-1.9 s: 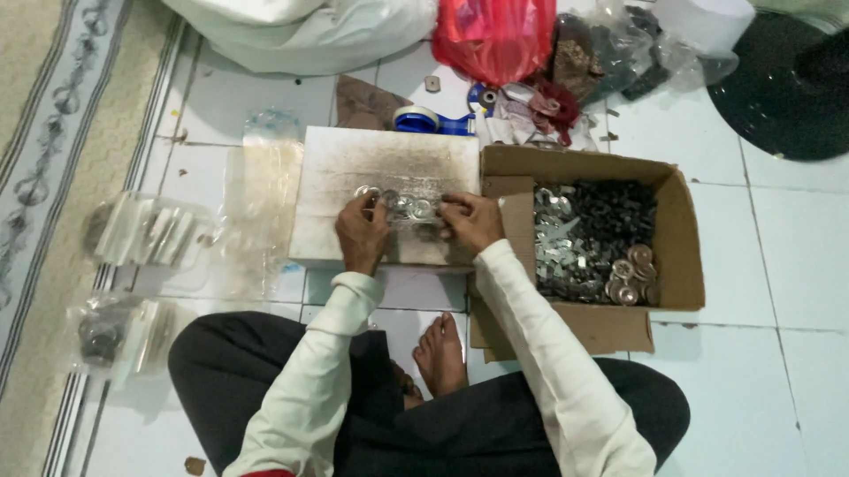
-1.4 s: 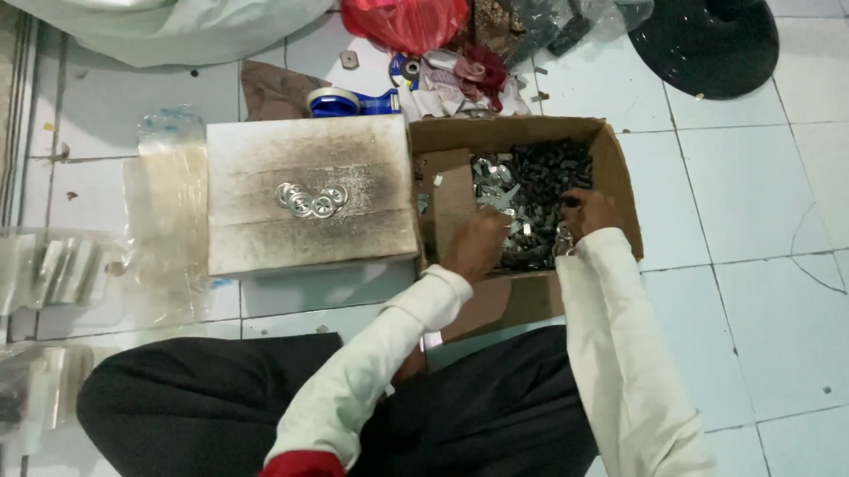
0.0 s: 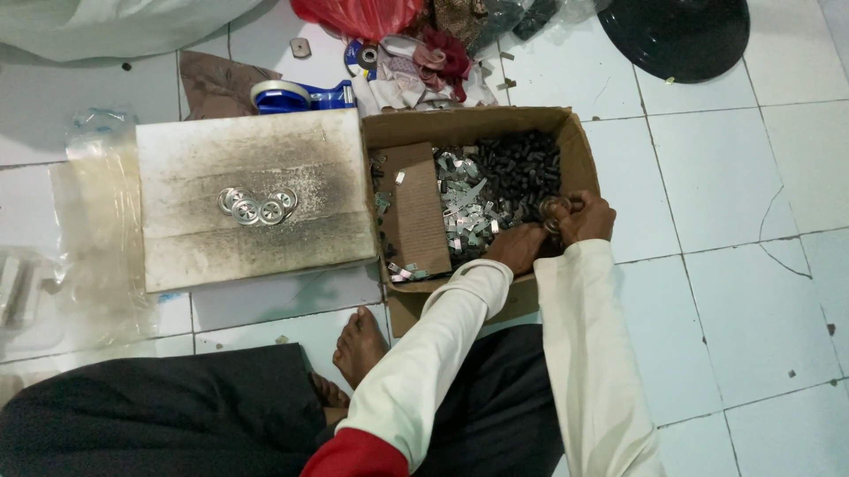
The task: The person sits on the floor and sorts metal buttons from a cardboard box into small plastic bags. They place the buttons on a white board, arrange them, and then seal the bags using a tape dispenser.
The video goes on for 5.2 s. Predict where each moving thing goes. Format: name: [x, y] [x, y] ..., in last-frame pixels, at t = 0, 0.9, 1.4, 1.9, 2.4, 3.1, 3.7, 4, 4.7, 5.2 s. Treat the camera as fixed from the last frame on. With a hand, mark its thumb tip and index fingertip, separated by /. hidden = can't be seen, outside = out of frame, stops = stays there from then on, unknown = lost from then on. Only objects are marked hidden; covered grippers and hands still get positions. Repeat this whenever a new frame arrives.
round metal button: [556, 208] [582, 188] [475, 195] [285, 216] [285, 216] [285, 216] [285, 216] [285, 216] hidden hidden
round metal button: hidden [534, 223] [388, 216] [229, 209] hidden hidden hidden hidden hidden hidden
round metal button: hidden hidden hidden hidden hidden hidden [528, 210] [504, 204] [259, 206] [252, 212]
round metal button: hidden hidden hidden hidden hidden hidden [553, 212] [548, 203] [312, 207] [297, 206]
left hand: [543, 237]/[536, 248] [535, 221]/[536, 217] [385, 215]/[386, 208] [232, 211]/[214, 196] [429, 243]/[433, 235] [525, 249]/[525, 244] [523, 209]/[522, 206] [492, 209]/[493, 201] [249, 210]/[234, 200] [384, 244]/[384, 231]
right hand: [554, 208]/[568, 198] [582, 188]/[589, 183] [479, 195]/[487, 185] [322, 210]/[325, 194] [556, 230]/[558, 222] [547, 250]/[554, 240] [557, 207]/[566, 205] [556, 201]/[561, 196] [327, 211]/[332, 205] [536, 223]/[538, 210]

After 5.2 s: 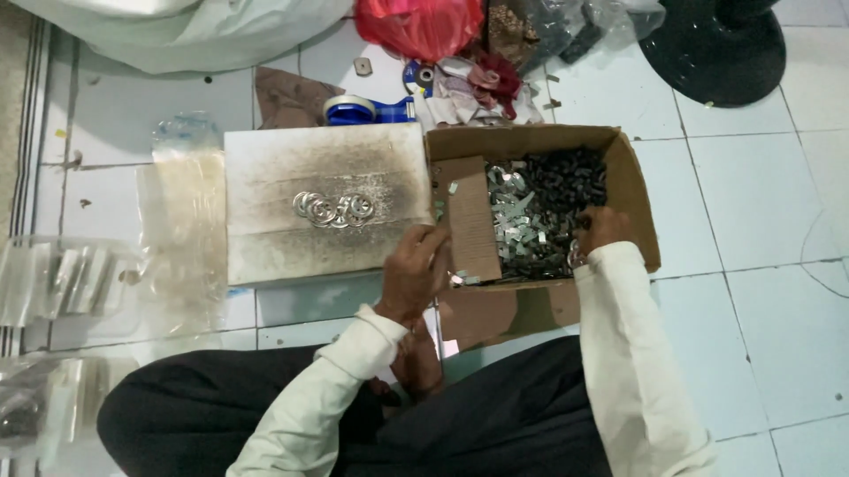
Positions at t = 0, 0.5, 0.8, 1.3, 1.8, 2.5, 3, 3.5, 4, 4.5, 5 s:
round metal button: hidden hidden hidden hidden [581, 225] [579, 228] [379, 212] [327, 195] stops
round metal button: hidden hidden hidden hidden [618, 214] [622, 211] [458, 210] [414, 209] [368, 209] stops
left hand: [448, 245]/[449, 233] [579, 256]/[573, 262] [588, 252]/[583, 257] [591, 263]/[590, 253] [572, 227]/[576, 221] [579, 223]/[584, 221] [372, 213]/[373, 211] [413, 207]/[406, 206] [577, 251]/[574, 253] [584, 252]/[586, 250] [582, 239]/[581, 234]
right hand: [584, 232]/[585, 220] [617, 248]/[617, 241] [620, 244]/[623, 240] [628, 238]/[638, 241] [620, 212]/[628, 204] [629, 211]/[637, 204] [460, 211]/[466, 202] [483, 210]/[479, 197] [615, 245]/[616, 241] [615, 245]/[622, 243] [635, 247]/[635, 249]

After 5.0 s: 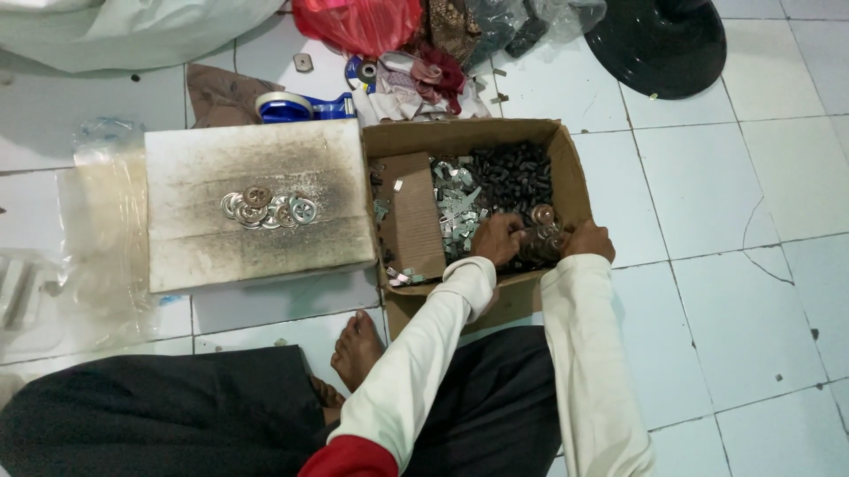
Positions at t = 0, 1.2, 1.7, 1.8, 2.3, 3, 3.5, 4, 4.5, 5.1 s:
round metal button: [521, 236] [269, 207] [260, 202] [260, 202] [260, 202] [260, 202] [260, 202] hidden hidden hidden
round metal button: [561, 240] [305, 212] [298, 215] [298, 215] [298, 215] [298, 215] [298, 215] hidden hidden hidden
round metal button: hidden hidden hidden hidden hidden [541, 223] [414, 220] [251, 201] [258, 200] [258, 200]
round metal button: hidden hidden hidden hidden hidden [570, 234] [470, 209] [288, 224] stops
left hand: [523, 235]/[523, 229] [254, 206]/[251, 199] [460, 223]/[461, 219] [499, 238]/[499, 235] [541, 238]/[541, 235] [540, 223]/[539, 222] [403, 221]/[404, 211] [243, 198]/[221, 175] [500, 241]/[503, 239] [521, 236]/[518, 241]
right hand: [574, 241]/[574, 243] [320, 208]/[321, 196] [536, 224]/[533, 211] [556, 236]/[554, 226] [552, 254]/[557, 243] [574, 231]/[580, 224] [480, 203]/[486, 198] [328, 202]/[333, 182] [546, 235]/[543, 230] [560, 235]/[561, 240]

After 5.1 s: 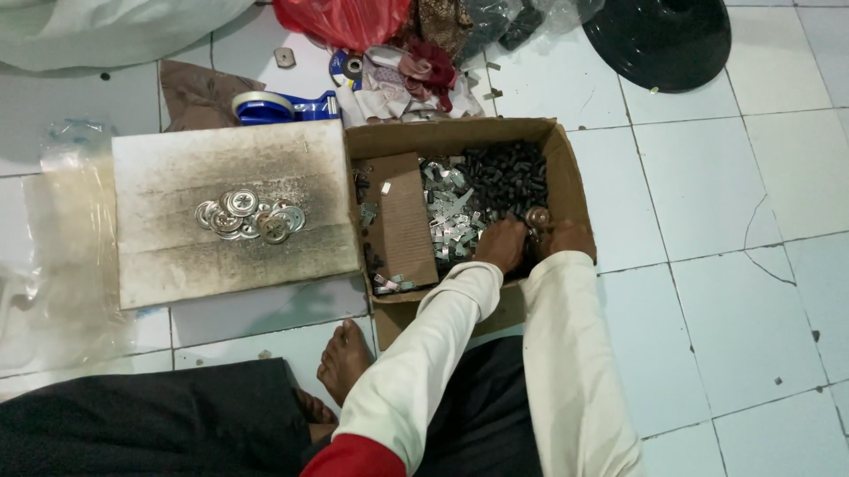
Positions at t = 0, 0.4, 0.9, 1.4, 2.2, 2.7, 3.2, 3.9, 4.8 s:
round metal button: hidden hidden [537, 233] [532, 221] [517, 213] [510, 214] [510, 214] [509, 210] [253, 221]
round metal button: hidden hidden hidden hidden hidden hidden hidden [537, 220] [293, 223]
left hand: [518, 235]/[515, 239] [532, 232]/[536, 215] [530, 231]/[535, 229] [520, 220]/[523, 213] [511, 212]/[512, 205] [505, 213]/[504, 209] [503, 214]/[504, 211] [502, 211]/[503, 204] [241, 225]/[242, 214]
right hand: [558, 234]/[559, 239] [544, 227]/[551, 233] [563, 216]/[565, 210] [562, 246]/[574, 243] [553, 223]/[556, 216] [567, 242]/[573, 234] [550, 224]/[551, 228] [548, 218]/[552, 211] [304, 213]/[311, 200]

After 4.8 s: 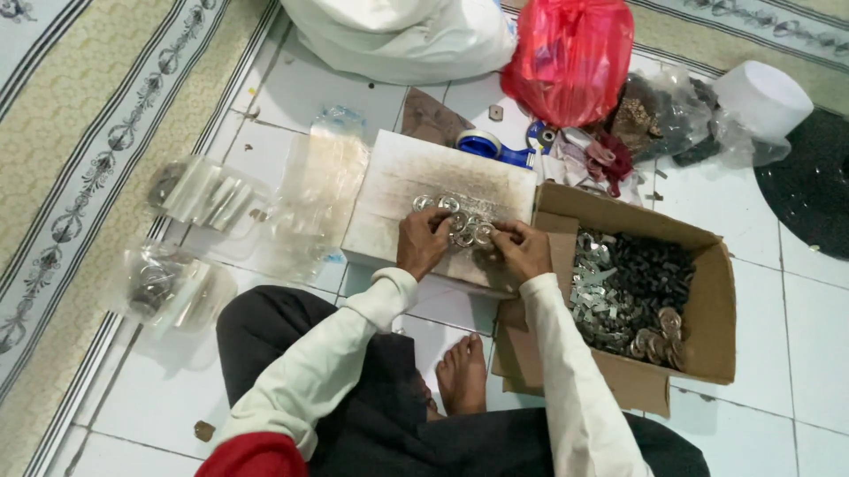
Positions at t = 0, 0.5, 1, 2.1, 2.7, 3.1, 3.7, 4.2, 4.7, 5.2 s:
small clear plastic bag: hidden hidden hidden hidden [308, 247] [302, 242] [314, 133] [375, 204] [392, 207] [397, 217]
left hand: [450, 221]/[452, 213] [409, 224]/[408, 219] [415, 230]/[416, 224] [383, 215]/[386, 207] [397, 232]/[396, 223] [366, 206]/[374, 204] [365, 208]/[293, 153] [288, 180]/[306, 152] [314, 181]/[331, 165] [420, 230]/[404, 210]
right hand: [493, 230]/[497, 222] [493, 259]/[495, 253] [498, 259]/[499, 254] [368, 264]/[367, 255] [312, 251]/[311, 243] [308, 249]/[313, 250] [322, 146]/[318, 146] [412, 217]/[423, 205] [431, 218]/[431, 217] [404, 217]/[407, 223]

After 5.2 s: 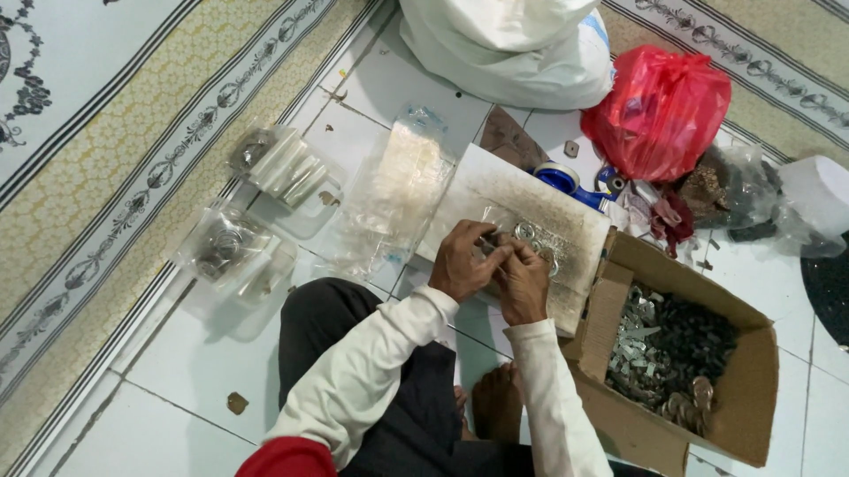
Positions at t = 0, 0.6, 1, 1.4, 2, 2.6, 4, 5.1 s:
small clear plastic bag: [488, 233] [458, 227] stops
small stack of metal buttons: hidden hidden hidden hidden [547, 259] [551, 266] [500, 245] hidden
left hand: [508, 250]/[496, 228] [473, 232]/[480, 232] [480, 239]/[486, 234] [480, 238]/[482, 232] [485, 239]/[485, 235] stops
right hand: [495, 235]/[495, 241] [499, 243]/[518, 235] [486, 248]/[484, 238] [489, 248]/[487, 233] [547, 265]/[560, 250] [548, 268]/[560, 257] [485, 242]/[497, 235] [538, 254]/[551, 244]

